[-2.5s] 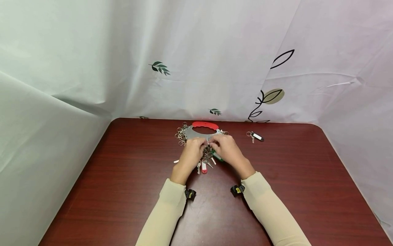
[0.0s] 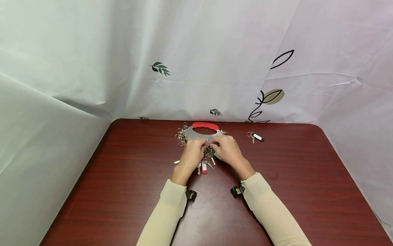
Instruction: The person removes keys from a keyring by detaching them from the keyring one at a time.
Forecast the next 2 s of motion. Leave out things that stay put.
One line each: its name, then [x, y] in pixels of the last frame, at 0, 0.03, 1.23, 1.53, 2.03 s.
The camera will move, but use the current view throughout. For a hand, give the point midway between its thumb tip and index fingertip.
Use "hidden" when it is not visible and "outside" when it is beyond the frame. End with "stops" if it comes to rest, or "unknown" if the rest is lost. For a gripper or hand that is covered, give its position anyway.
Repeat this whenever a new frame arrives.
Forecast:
right hand: [207, 145] [207, 144] [210, 140] [213, 137] unknown

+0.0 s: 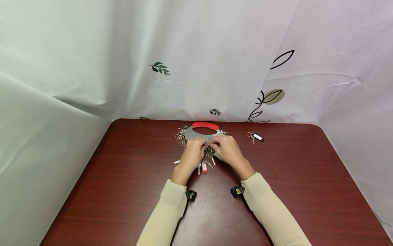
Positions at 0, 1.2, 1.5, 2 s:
right hand: [207, 144] [210, 140] [213, 137] unknown

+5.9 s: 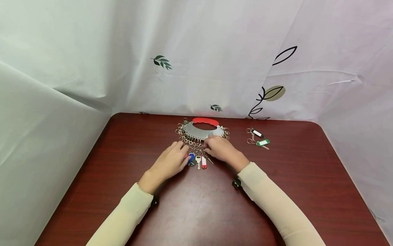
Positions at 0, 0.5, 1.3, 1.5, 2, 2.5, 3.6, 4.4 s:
key with red and white tag: [205, 161] [204, 161] [205, 155] [204, 153] stops
left hand: [185, 155] [189, 152] [197, 146] [196, 145] [196, 143] [197, 142] [200, 143] [203, 144]
right hand: [203, 150] [205, 151] [206, 144] [208, 143] [204, 146] [202, 142] [204, 140] [205, 140]

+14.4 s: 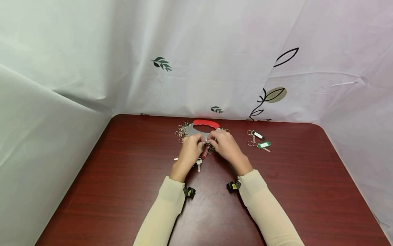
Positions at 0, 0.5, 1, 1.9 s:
key with red and white tag: [205, 152] [207, 148] [219, 139] hidden
left hand: [202, 143] [202, 145] [202, 153] [200, 146]
right hand: [206, 140] [210, 137] [216, 130] [221, 125]

